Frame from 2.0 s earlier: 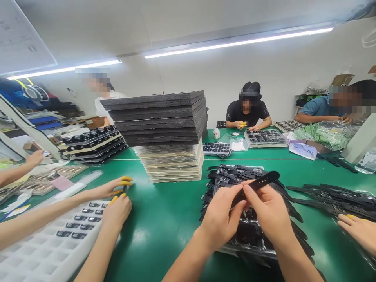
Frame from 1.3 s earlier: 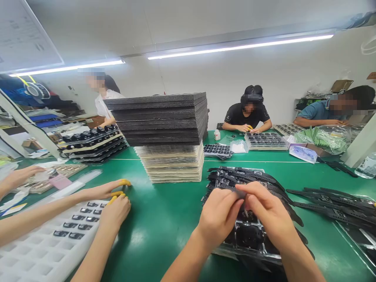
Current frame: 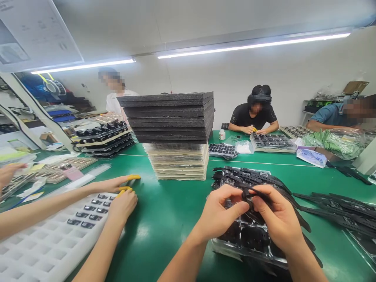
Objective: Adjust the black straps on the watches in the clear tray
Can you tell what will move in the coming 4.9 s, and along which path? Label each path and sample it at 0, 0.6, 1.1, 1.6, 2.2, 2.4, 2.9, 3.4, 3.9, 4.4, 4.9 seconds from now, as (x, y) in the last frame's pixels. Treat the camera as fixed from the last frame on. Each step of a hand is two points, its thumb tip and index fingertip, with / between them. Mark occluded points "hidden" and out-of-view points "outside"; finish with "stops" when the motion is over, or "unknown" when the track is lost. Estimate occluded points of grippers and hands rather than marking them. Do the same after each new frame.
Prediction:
black smartwatch with perforated strap: (248, 198) (250, 199) (251, 200) (252, 203) (250, 198) (249, 198) (251, 227) (250, 218) outside outside outside
left hand: (249, 206)/(249, 204) (256, 208)/(256, 194) (254, 215)/(256, 202) (248, 209)/(249, 197) (249, 204)/(247, 192) (249, 204)/(247, 191) (251, 241)/(251, 225) (245, 230)/(249, 217) outside outside outside
right hand: (253, 198)/(250, 194) (253, 198)/(247, 193) (258, 206)/(252, 194) (261, 204)/(254, 204) (258, 198)/(249, 193) (257, 196)/(246, 190) (262, 228)/(251, 219) (261, 222)/(251, 217) outside outside outside

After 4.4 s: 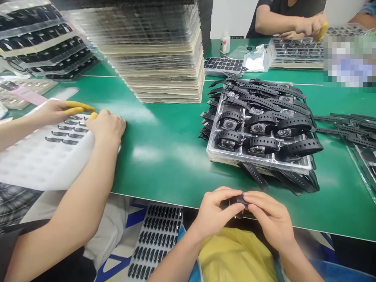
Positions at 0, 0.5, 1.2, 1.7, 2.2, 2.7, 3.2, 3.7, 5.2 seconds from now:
black smartwatch with perforated strap: (240, 202) (238, 202) (238, 208) (224, 207) (206, 205) (226, 104) (229, 108) stops
black smartwatch with perforated strap: (257, 110) (257, 110) (257, 110) (257, 110) (257, 110) (257, 110) (257, 110) (254, 110) (209, 216)
left hand: (242, 206)/(244, 195) (244, 207)/(243, 195) (237, 207)/(238, 207) unknown

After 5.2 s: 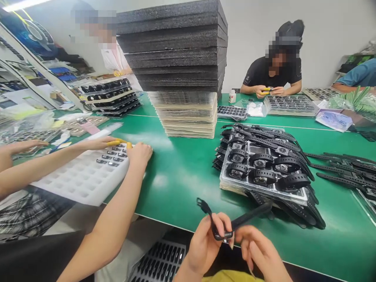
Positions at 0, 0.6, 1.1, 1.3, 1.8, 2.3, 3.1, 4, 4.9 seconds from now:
black smartwatch with perforated strap: (224, 233) (248, 241) (249, 234) (251, 232) (242, 223) (240, 222) (239, 224) (251, 247) (251, 240)
left hand: (211, 214)/(220, 239) (237, 232)/(236, 248) (252, 238)/(254, 233) (251, 238)/(250, 228) (229, 209)/(236, 203) (234, 211)/(238, 205) (233, 216)/(238, 210) (250, 237)/(261, 256) (251, 235)/(262, 252)
right hand: (250, 240)/(240, 242) (253, 227)/(247, 235) (250, 227)/(251, 233) (255, 222)/(256, 227) (258, 223)/(245, 208) (244, 221)/(240, 200) (243, 224)/(243, 200) (250, 200)/(249, 208) (251, 202)/(248, 196)

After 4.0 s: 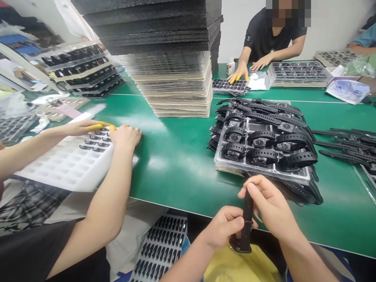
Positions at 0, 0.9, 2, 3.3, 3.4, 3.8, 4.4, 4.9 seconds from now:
black smartwatch with perforated strap: (246, 227) (245, 221) (235, 219) (245, 216) (245, 216) (246, 218) (241, 216) (245, 216)
left hand: (244, 220)/(255, 233) (245, 217)/(256, 230) (233, 212)/(236, 212) (238, 215)/(241, 206) (239, 217)/(242, 208) (240, 219)/(242, 208) (242, 218)/(245, 208) (240, 216)/(242, 209)
right hand: (247, 182)/(244, 190) (248, 184)/(244, 178) (240, 223)/(233, 205) (255, 206)/(258, 184) (253, 210)/(250, 189) (256, 212)/(248, 210) (247, 213)/(238, 210) (253, 211)/(240, 203)

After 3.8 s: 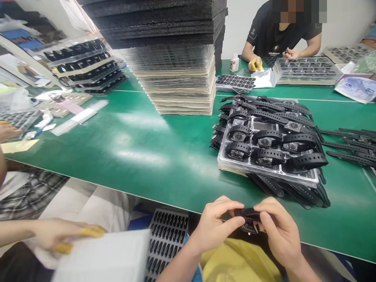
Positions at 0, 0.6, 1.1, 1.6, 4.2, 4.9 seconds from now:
black smartwatch with perforated strap: (249, 219) (244, 217) (248, 217) (247, 213) (255, 217) (263, 123)
left hand: (243, 220)/(246, 209) (245, 219)/(249, 209) (244, 217)/(245, 210) (244, 218)/(243, 204) (211, 208)/(218, 207) (217, 195)/(224, 198)
right hand: (260, 214)/(252, 212) (250, 215)/(241, 211) (257, 213)/(244, 204) (257, 211)/(248, 205) (262, 219)/(249, 210) (290, 109)/(289, 116)

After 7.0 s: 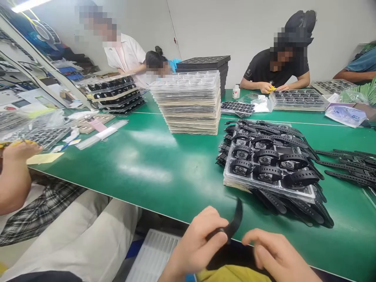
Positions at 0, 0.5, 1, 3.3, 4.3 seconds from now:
black smartwatch with perforated strap: (222, 233) (250, 225) (258, 226) (251, 224) (252, 224)
left hand: (229, 236)/(231, 241) (232, 251)/(237, 239) (251, 254)/(254, 238) outside (245, 233)/(248, 237)
right hand: (248, 250)/(240, 249) (246, 243)/(240, 240) (253, 242)/(246, 252) (272, 246)/(269, 257) (273, 235)/(269, 250)

